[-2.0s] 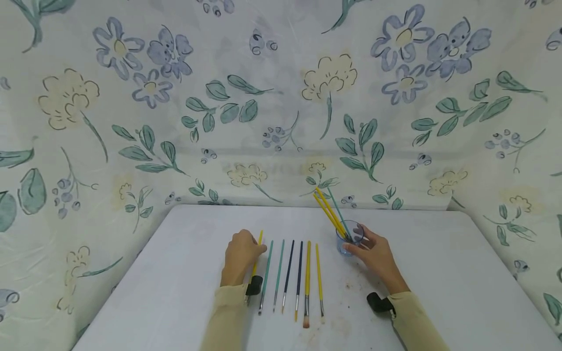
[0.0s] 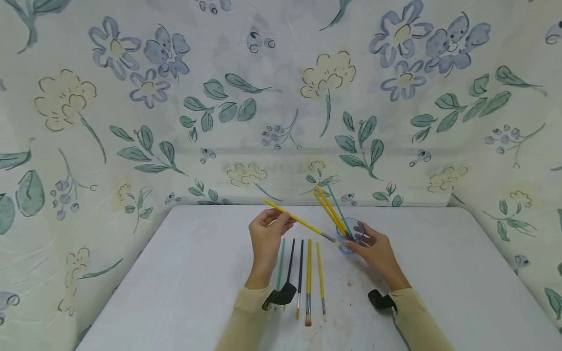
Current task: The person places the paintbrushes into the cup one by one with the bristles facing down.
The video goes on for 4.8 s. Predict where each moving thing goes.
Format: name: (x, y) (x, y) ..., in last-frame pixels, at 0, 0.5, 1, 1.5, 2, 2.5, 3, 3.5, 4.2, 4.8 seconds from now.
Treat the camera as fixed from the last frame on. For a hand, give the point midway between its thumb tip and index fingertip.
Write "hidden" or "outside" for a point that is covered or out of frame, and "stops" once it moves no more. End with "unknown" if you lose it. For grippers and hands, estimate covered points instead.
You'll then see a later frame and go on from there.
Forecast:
yellow paintbrush: (301, 222) (308, 218) (323, 215) (327, 217) (333, 219) (333, 219) (333, 219) (333, 219) hidden hidden
left hand: (273, 211) (281, 208) (295, 203) (301, 205) (303, 205) (282, 211) (260, 225) (258, 240) (256, 250) (255, 250)

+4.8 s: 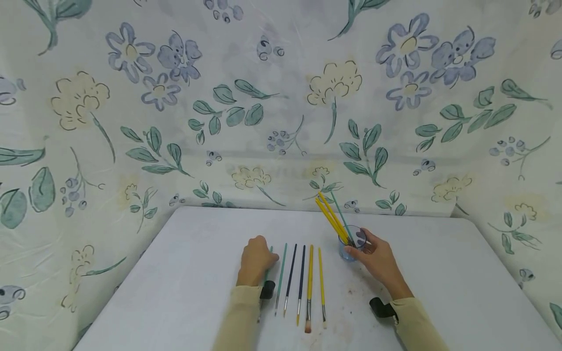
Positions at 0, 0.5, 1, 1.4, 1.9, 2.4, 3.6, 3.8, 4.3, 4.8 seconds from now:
teal paintbrush with dark tip: (265, 280) (277, 273) (290, 261) (303, 250) (313, 242) (318, 234) (324, 227) (326, 228) (327, 229) (329, 232)
left hand: (258, 253) (263, 243) (267, 230) (274, 224) (280, 220) (285, 219) (290, 216) (292, 218) (294, 218) (298, 221)

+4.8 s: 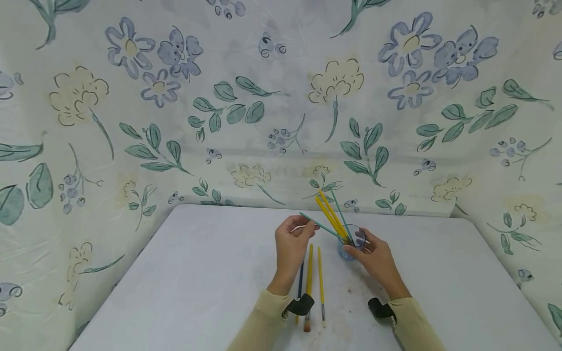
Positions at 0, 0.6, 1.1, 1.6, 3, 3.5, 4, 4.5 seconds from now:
left hand: (298, 219) (302, 222) (302, 221) (281, 220) (269, 256) (267, 257) (268, 256) (272, 259)

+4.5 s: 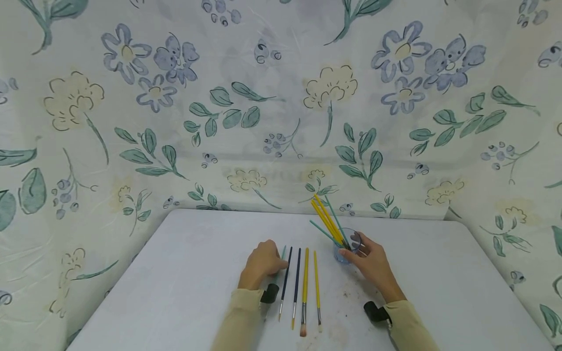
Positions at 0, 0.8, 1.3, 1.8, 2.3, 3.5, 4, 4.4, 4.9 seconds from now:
thin teal paintbrush: (275, 278) (282, 271) (295, 259) (307, 234) (319, 213) (329, 226) (331, 236) stops
left hand: (268, 263) (270, 249) (276, 239) (282, 219) (295, 202) (310, 211) (303, 206) (283, 203) (274, 243)

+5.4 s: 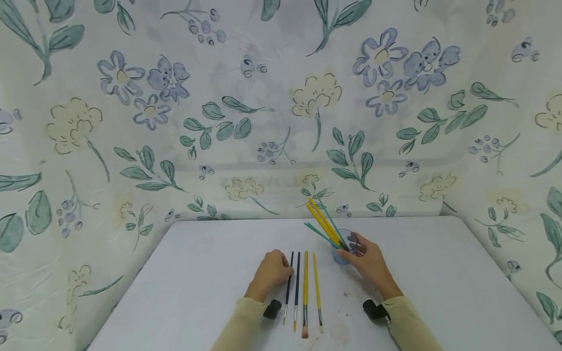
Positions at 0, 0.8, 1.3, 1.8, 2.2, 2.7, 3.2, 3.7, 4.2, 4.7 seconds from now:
thin black paintbrush: (288, 287) (284, 288) (283, 279) (288, 261) (293, 254) (300, 245) (310, 238) (317, 233) (321, 229) (325, 229)
left hand: (276, 267) (274, 268) (268, 256) (265, 242) (266, 239) (274, 236) (281, 229) (289, 224) (294, 221) (299, 220)

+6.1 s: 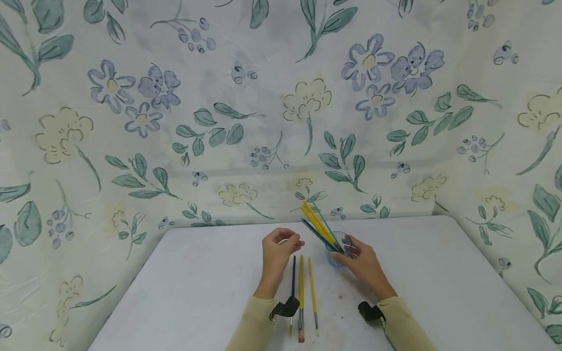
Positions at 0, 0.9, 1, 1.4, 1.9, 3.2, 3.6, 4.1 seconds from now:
navy blue paintbrush: (292, 293) (292, 293) (292, 293) (292, 293) (290, 294) (278, 290) (282, 283) (289, 271)
left hand: (283, 233) (277, 254) (278, 257) (280, 268) (278, 275) (268, 267) (269, 259) (270, 248)

